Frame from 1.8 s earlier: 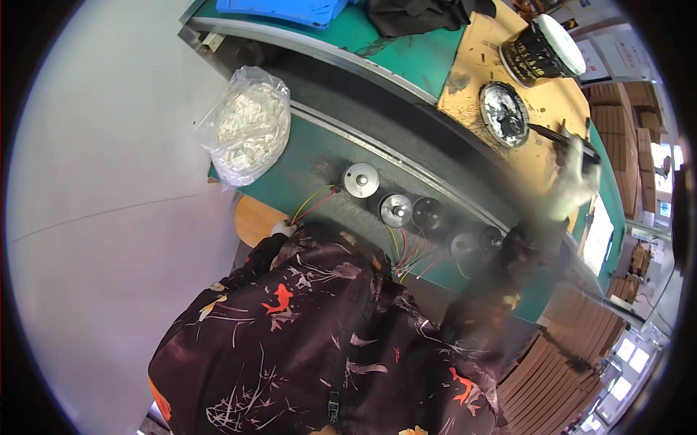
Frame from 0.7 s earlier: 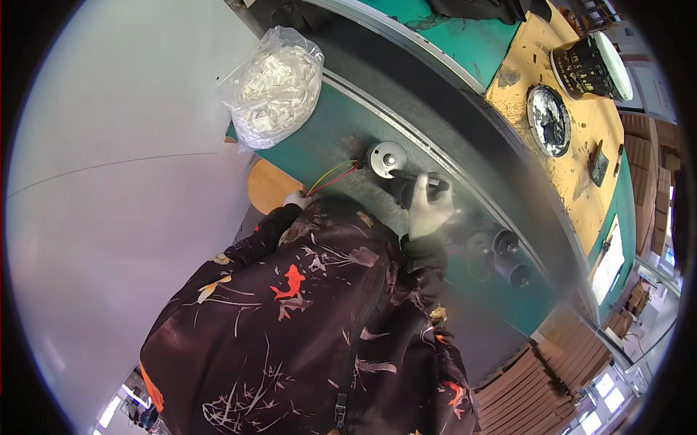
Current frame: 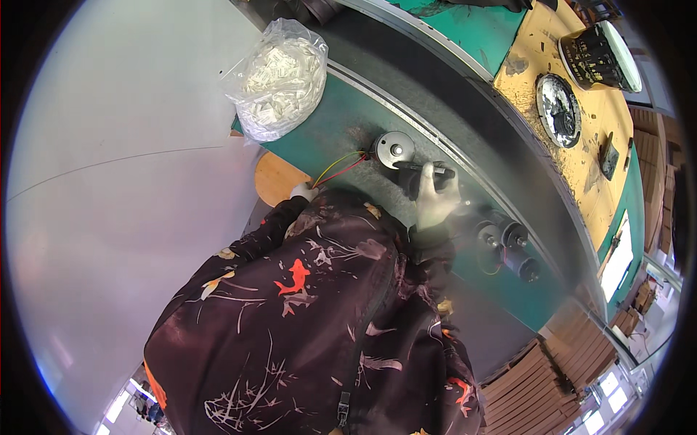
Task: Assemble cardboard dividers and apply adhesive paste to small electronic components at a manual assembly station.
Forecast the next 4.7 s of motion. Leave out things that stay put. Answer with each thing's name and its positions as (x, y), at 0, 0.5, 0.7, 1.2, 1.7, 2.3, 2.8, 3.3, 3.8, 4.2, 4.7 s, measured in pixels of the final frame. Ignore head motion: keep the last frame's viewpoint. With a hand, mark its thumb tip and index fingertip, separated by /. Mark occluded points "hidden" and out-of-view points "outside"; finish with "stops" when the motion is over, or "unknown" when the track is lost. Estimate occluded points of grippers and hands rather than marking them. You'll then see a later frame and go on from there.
black paste brush: (423, 169) (445, 187) (452, 191) (466, 211) (599, 147) (486, 181) (480, 206) (489, 222) (605, 163) (594, 133) (601, 147)
cylindrical motor with wires: (392, 151) (392, 151) (394, 150) (357, 95) (349, 87) stops
left hand: (318, 189)/(312, 188) (340, 174)/(329, 150) (391, 169)/(386, 127) (366, 113)/(353, 76) (328, 131)/(318, 110) (302, 161)/(293, 151) (308, 171)/(305, 170) (307, 172)/(304, 169) (311, 175)/(306, 167) stops
right hand: (428, 166)/(432, 166) (448, 181)/(450, 182) (477, 197)/(469, 192) (496, 219)/(486, 216) (615, 148)/(614, 151) (503, 180)/(508, 182) (476, 194)/(479, 199) (485, 204)/(487, 205) (620, 167)/(616, 167) (606, 130)/(605, 138) (613, 146)/(610, 152)

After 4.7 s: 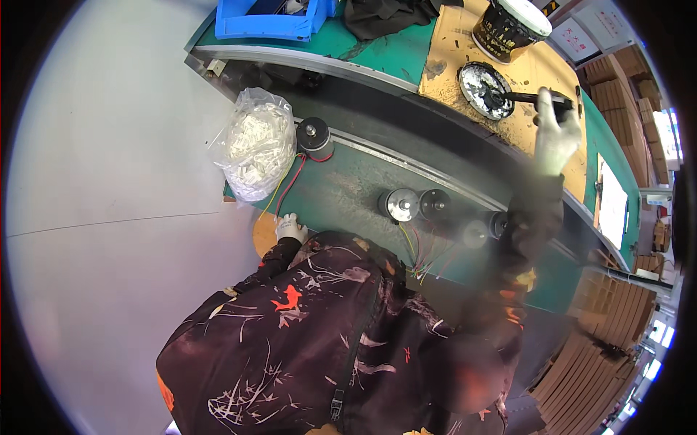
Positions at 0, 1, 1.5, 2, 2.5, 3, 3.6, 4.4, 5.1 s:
black paste brush: (531, 99) (429, 217) (429, 217) (428, 218) (457, 234) hidden hidden (474, 169) (457, 194)
cylindrical motor with wires: (400, 204) (400, 204) (400, 204) (400, 204) (403, 204) (345, 185) (297, 168) stops
left hand: (303, 228)/(296, 221) (299, 224)/(294, 222) (299, 223)/(293, 221) (309, 217)/(302, 214) (397, 224)/(394, 184) (353, 199)/(333, 168) (351, 194)/(345, 175) (281, 213)/(265, 202) (285, 215)/(269, 204)
right hand: (540, 91)/(543, 99) (441, 211)/(443, 216) (440, 211)/(442, 216) (440, 213)/(443, 216) (469, 227)/(468, 227) (484, 236)/(477, 234) (542, 136)/(537, 140) (492, 161)/(495, 164) (466, 188)/(467, 191)

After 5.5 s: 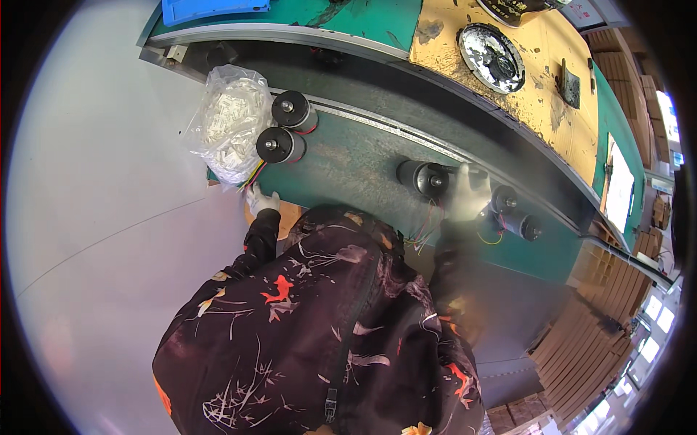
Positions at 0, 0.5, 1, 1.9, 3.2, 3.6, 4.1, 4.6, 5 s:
black paste brush: (455, 171) (564, 126) (556, 103) (462, 172) (466, 245) (472, 248) (481, 240) (520, 216) (541, 62)
cylindrical motor with wires: (426, 178) (426, 178) (426, 178) (426, 178) (437, 182) (371, 133) (357, 132) stops
left hand: (276, 192)/(259, 180) (277, 191)/(260, 178) (277, 192)/(259, 180) (278, 191)/(259, 179) (434, 193)/(430, 156) (380, 148)/(360, 113) (398, 145)/(392, 126) (323, 167)/(306, 155) (326, 232)/(317, 239)
right hand: (469, 167)/(469, 167) (576, 124)/(573, 125) (566, 101)/(570, 102) (454, 166)/(459, 172) (493, 253)/(483, 252) (498, 253)/(485, 254) (504, 235)/(492, 236) (537, 204)/(533, 203) (552, 53)/(552, 57)

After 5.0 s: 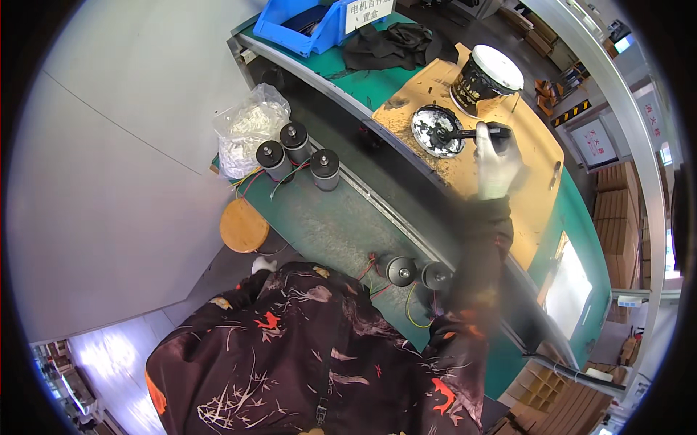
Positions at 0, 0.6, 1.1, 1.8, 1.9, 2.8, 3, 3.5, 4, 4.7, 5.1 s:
black paste brush: (472, 134) (467, 217) (455, 283) (451, 278) (448, 275) (440, 269) (432, 270) (417, 263) (413, 261) (415, 264) (446, 292)
left hand: (276, 260)/(266, 263) (273, 269)/(261, 273) (316, 222)/(367, 239) (319, 247)/(388, 257) (333, 248)/(367, 260) (337, 273)/(355, 277) (315, 247)/(317, 250) (265, 285)/(268, 282) (268, 289)/(268, 290) (272, 277)/(269, 280) (369, 274)/(376, 243)
right hand: (481, 126)/(484, 132) (489, 217)/(493, 218) (475, 281)/(470, 280) (470, 273)/(464, 273) (466, 270)/(461, 270) (450, 259)/(448, 260) (440, 255)/(441, 255) (420, 255)/(424, 256) (418, 253)/(422, 254) (423, 257)/(426, 257) (461, 290)/(455, 291)

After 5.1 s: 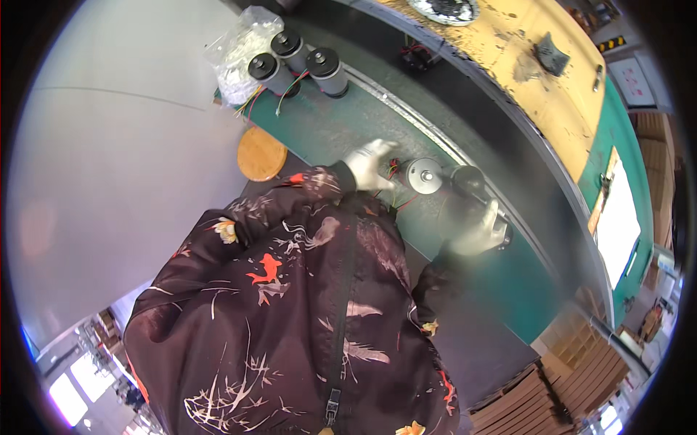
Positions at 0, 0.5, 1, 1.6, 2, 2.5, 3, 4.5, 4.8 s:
black paste brush: (479, 202) (474, 196) (468, 190) (482, 4) (573, 133) (488, 207) (476, 198) (455, 234) (451, 234)
cylindrical motor with wires: (423, 175) (391, 152) (303, 88) stops
cylindrical motor with wires: (466, 183) (466, 183) (466, 183) (466, 183) (466, 183) (466, 183) (466, 183) (367, 95) (364, 95)
left hand: (389, 182)/(395, 146) (398, 167)/(390, 129) (313, 98)/(299, 70) (293, 131)/(279, 122) (294, 159)/(281, 149) (292, 195)/(285, 191) (284, 185)/(279, 184) (367, 110)/(370, 77) (350, 157)/(360, 145)
right hand: (499, 200)/(491, 202) (505, 245)/(495, 240) (491, 193)/(485, 193) outside/(500, 1) (561, 113)/(565, 117) (500, 204)/(501, 208) (492, 201)/(494, 205) (485, 257)/(471, 256) (480, 254)/(467, 252)

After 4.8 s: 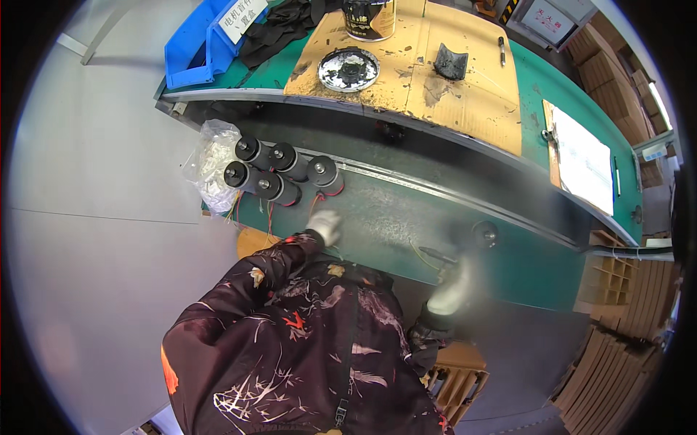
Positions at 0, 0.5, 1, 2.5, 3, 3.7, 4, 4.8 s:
black paste brush: (438, 256) (441, 265) (426, 262) (405, 64) (376, 51) (395, 189) (394, 188) (388, 158)
cylindrical motor with wires: (390, 132) hidden hidden (379, 216) (370, 217) stops
left hand: (335, 229)/(339, 216) (388, 174)/(385, 149) (404, 157)/(399, 149) (363, 240)/(357, 223) (324, 274)/(319, 276) (324, 296)/(318, 300) (327, 294)/(321, 297) (329, 293)/(325, 297)
right hand: (469, 260)/(458, 264) (466, 273)/(458, 275) (450, 271)/(441, 271) (410, 51)/(412, 55) (375, 39)/(385, 42) (401, 176)/(406, 175) (400, 174)/(405, 175) (398, 140)/(402, 137)

